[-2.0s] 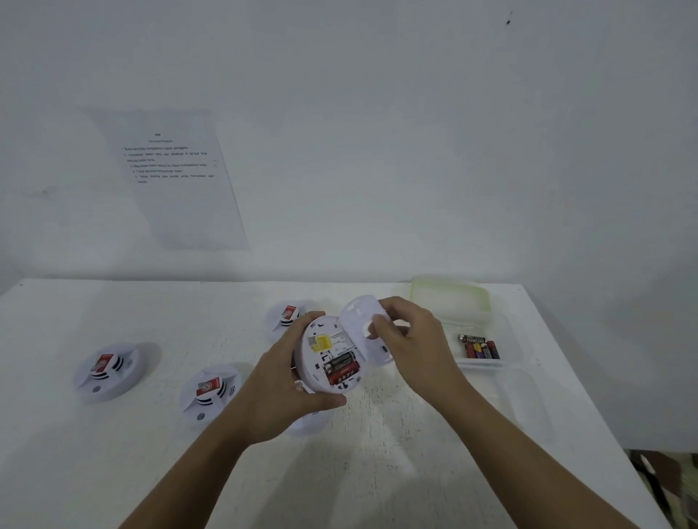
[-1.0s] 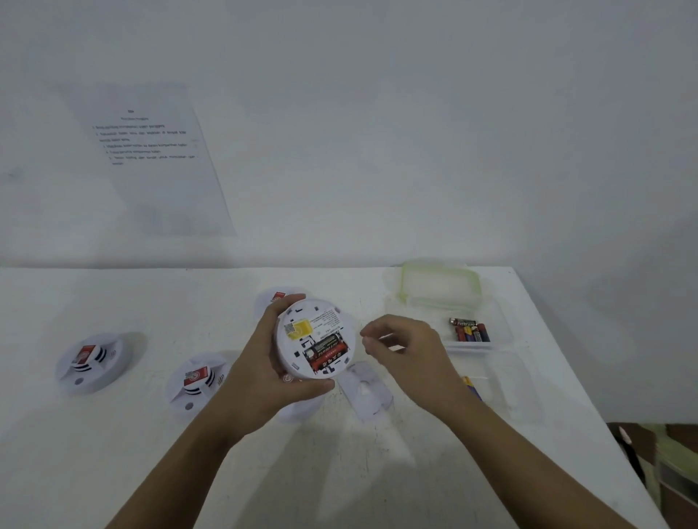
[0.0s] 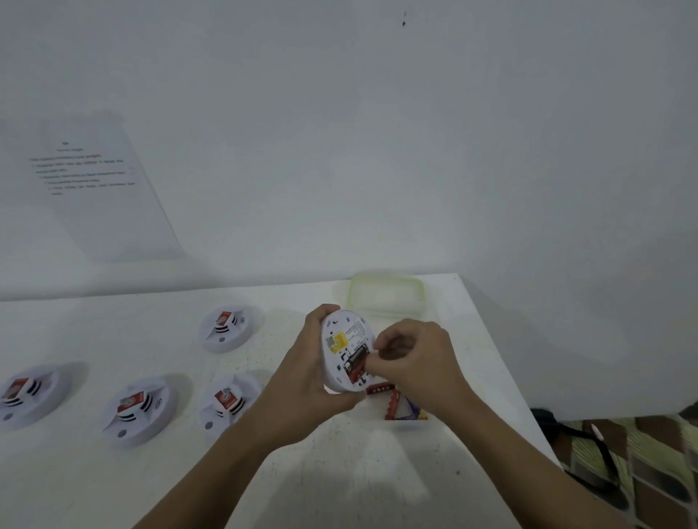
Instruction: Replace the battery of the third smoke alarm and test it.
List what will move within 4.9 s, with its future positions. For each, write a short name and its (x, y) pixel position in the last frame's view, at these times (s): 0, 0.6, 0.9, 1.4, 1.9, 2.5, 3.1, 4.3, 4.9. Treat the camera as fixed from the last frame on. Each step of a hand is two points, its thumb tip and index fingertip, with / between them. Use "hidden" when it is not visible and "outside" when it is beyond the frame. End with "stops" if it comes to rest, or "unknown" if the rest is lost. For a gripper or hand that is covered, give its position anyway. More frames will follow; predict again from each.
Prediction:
white round smoke alarm: (347, 350) (350, 338) (349, 338) (333, 339) (342, 344) (347, 343) (343, 342) (324, 327) (324, 321)
red AA battery: (358, 370) (361, 354) (367, 346) (391, 396) (388, 401) (385, 407) stops
black AA battery: (354, 358) (358, 342) (356, 342) (340, 345) (351, 349) (354, 353) (357, 343) (374, 408) (374, 408)
left hand: (367, 391)/(347, 311) (372, 375)/(350, 302) (371, 374)/(347, 305) (352, 379)/(329, 306) (368, 384)/(341, 311) (371, 380)/(349, 313) (363, 382)/(347, 308) (340, 366)/(321, 296) (339, 357)/(322, 291)
right hand: (368, 360)/(377, 352) (359, 353)/(375, 344) (355, 353)/(377, 343) (390, 373)/(395, 372) (343, 360)/(353, 338) (358, 352)/(351, 341) (365, 334)/(355, 335) (406, 311)/(397, 312) (402, 329)/(389, 325)

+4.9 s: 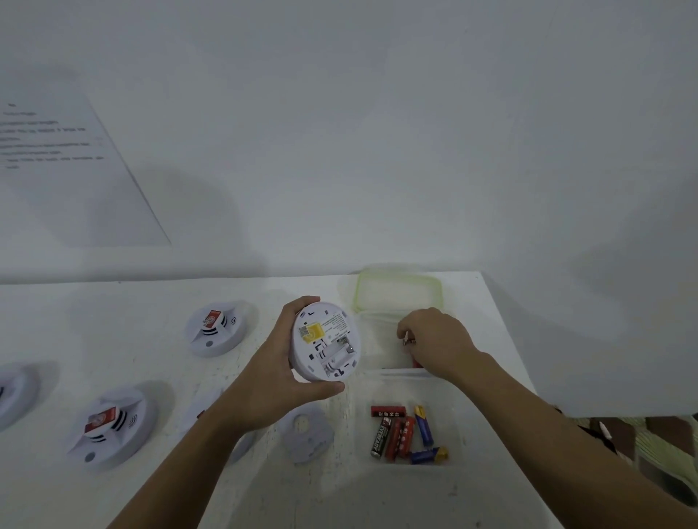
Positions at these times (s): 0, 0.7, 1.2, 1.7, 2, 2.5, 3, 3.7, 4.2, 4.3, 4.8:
white round smoke alarm: (325, 341) (312, 358) (306, 377) (306, 396) (301, 398) (300, 401) (299, 394) (310, 401) (316, 370) (319, 365) (330, 349)
black AA battery: (408, 339) (412, 310) (364, 365) (338, 396) (323, 414) (321, 417) (317, 416) (327, 420) (331, 388) (334, 383) (343, 366)
left hand: (342, 387)/(324, 304) (334, 408)/(311, 316) (332, 431)/(299, 334) (338, 450)/(301, 351) (333, 450)/(295, 353) (335, 452)/(297, 357) (335, 443)/(292, 348) (337, 453)/(309, 360) (340, 418)/(313, 330) (342, 413)/(317, 325) (350, 396)/(325, 311)
right hand: (416, 340)/(401, 334) (414, 294)/(409, 290) (380, 344)/(382, 338) (351, 372)/(359, 378) (336, 387)/(344, 392) (328, 392)/(336, 397) (326, 393)/(321, 386) (338, 404)/(333, 409) (413, 338)/(406, 338) (414, 342)/(410, 336) (410, 361)/(412, 343)

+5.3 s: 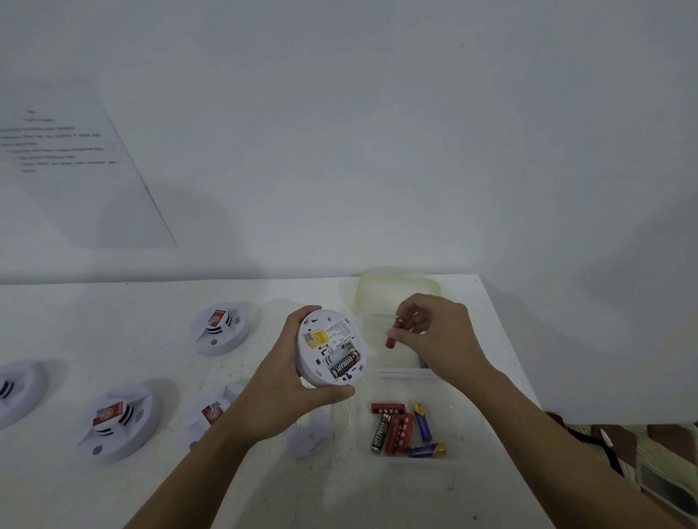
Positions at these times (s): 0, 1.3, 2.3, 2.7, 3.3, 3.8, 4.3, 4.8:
white round smoke alarm: (332, 348) (307, 383) (318, 372) (316, 374) (262, 378) (178, 392) (205, 408) (237, 408)
white smoke alarm back cover: (310, 434) (310, 434) (310, 434) (310, 434) (310, 434) (298, 418) (302, 405) (299, 344)
black AA battery: (346, 363) hidden (328, 401) (328, 402) (278, 402) (200, 409) (223, 428) (255, 429)
dark red AA battery: (395, 333) (311, 405) (329, 385) (326, 383) (267, 393) (186, 400) (211, 419) (243, 420)
left hand: (352, 392)/(328, 314) (338, 434)/(314, 347) (344, 421)/(327, 330) (341, 424)/(321, 331) (289, 435)/(258, 329) (205, 449)/(178, 348) (225, 469)/(204, 359) (259, 468)/(238, 362)
right hand: (392, 334)/(400, 324) (314, 402)/(310, 393) (320, 393)/(329, 371) (312, 391)/(336, 363) (283, 369)/(307, 369) (275, 425)/(298, 399) (286, 435)/(295, 401) (290, 347)/(274, 339)

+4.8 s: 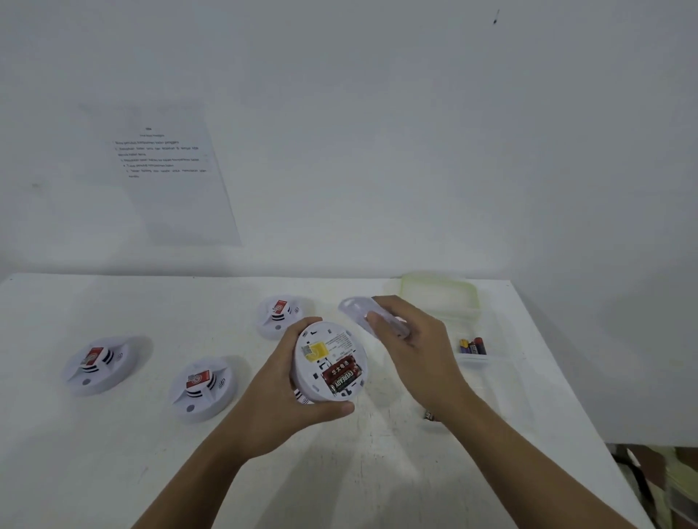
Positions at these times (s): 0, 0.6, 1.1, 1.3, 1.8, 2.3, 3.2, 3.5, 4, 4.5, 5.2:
white round smoke alarm: (330, 361) (350, 350) (356, 348) (356, 345) (350, 344) (354, 339) (356, 338) (358, 335) (354, 327) (345, 340) (340, 325)
white smoke alarm back cover: (373, 317) (363, 343) (364, 338) (359, 339) (357, 341) (361, 339) (362, 338) (363, 335) (362, 327) (357, 339) hidden
black AA battery: (346, 378) (355, 376) (364, 374) hidden hidden hidden hidden hidden hidden hidden hidden
left hand: (350, 408)/(329, 326) (377, 394)/(351, 315) (390, 393)/(358, 305) (393, 387)/(361, 304) (375, 389)/(355, 309) (380, 381)/(357, 300) (381, 380)/(363, 302) (382, 376)/(364, 299) (378, 370)/(354, 288) (372, 386)/(348, 304) (360, 362)/(328, 301)
right hand: (373, 314)/(360, 308) (351, 362)/(340, 330) (348, 354)/(360, 328) (345, 355)/(354, 327) (342, 349)/(349, 328) (345, 328)/(362, 311) (347, 321)/(370, 324) (344, 317)/(371, 320) (351, 312)/(367, 303) (349, 337)/(353, 313) (357, 309)/(337, 305)

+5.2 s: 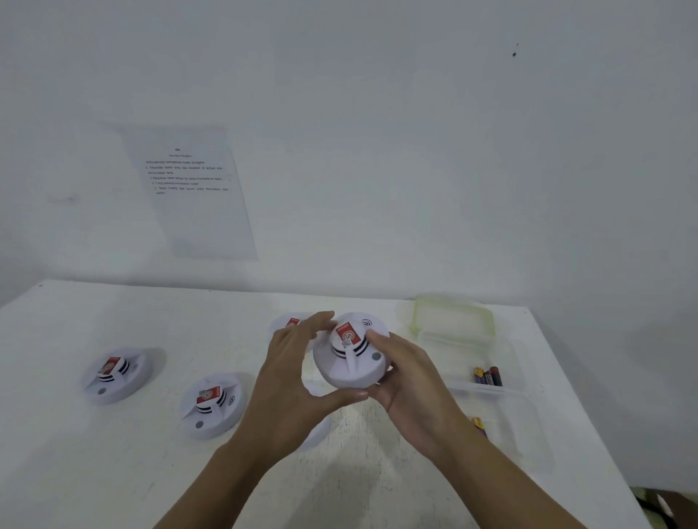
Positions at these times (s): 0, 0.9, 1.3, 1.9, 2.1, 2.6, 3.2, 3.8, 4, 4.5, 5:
white round smoke alarm: (351, 350) (299, 345) (239, 337) (199, 319) (199, 335) (198, 340) (196, 330) (197, 327) (197, 322) (205, 318) (208, 310)
left hand: (370, 389)/(341, 326) (291, 367)/(276, 315) (237, 361)/(227, 304) (194, 343)/(192, 295) (193, 358)/(194, 312) (192, 366)/(192, 318) (191, 355)/(190, 306) (192, 352)/(192, 305) (193, 346)/(188, 297) (193, 346)/(192, 291) (194, 337)/(192, 284)
right hand: (369, 334)/(349, 329) (309, 355)/(325, 319) (249, 356)/(266, 313) (190, 358)/(225, 294) (187, 377)/(222, 311) (190, 381)/(220, 317) (187, 370)/(219, 306) (188, 368)/(217, 303) (188, 363)/(219, 297) (196, 357)/(226, 292) (200, 344)/(230, 287)

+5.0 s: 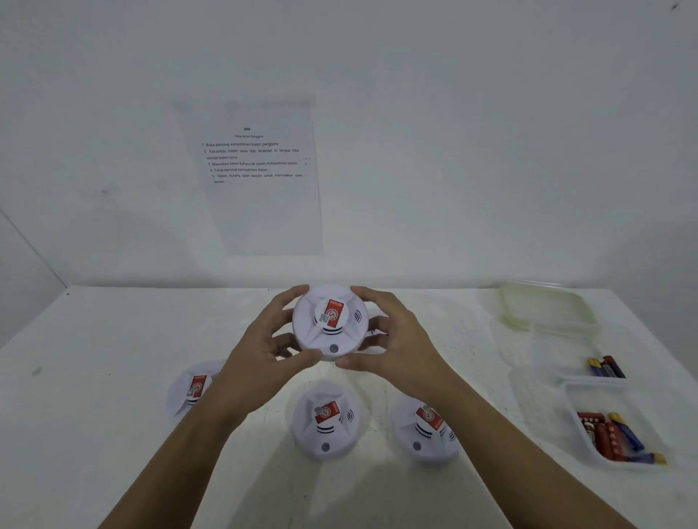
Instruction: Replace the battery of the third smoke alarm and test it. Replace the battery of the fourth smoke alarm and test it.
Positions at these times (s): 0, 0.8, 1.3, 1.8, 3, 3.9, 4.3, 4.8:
white round smoke alarm: (330, 321) (319, 324) (315, 333) (315, 336) (312, 342) stops
white round smoke alarm: (385, 329) (385, 329) (385, 329) (385, 329) (385, 329) (386, 332) (404, 330) (425, 328)
left hand: (325, 354)/(309, 291) (313, 346)/(302, 299) (309, 350)/(303, 311) (305, 353)/(304, 320) (304, 362)/(298, 334) (396, 344)/(379, 316) (426, 351)/(401, 298) (450, 363)/(423, 292)
right hand: (333, 362)/(349, 291) (320, 352)/(332, 304) (316, 355)/(327, 315) (314, 354)/(326, 319) (382, 336)/(378, 324) (408, 333)/(411, 321) (423, 329)/(413, 324) (444, 325)/(431, 305)

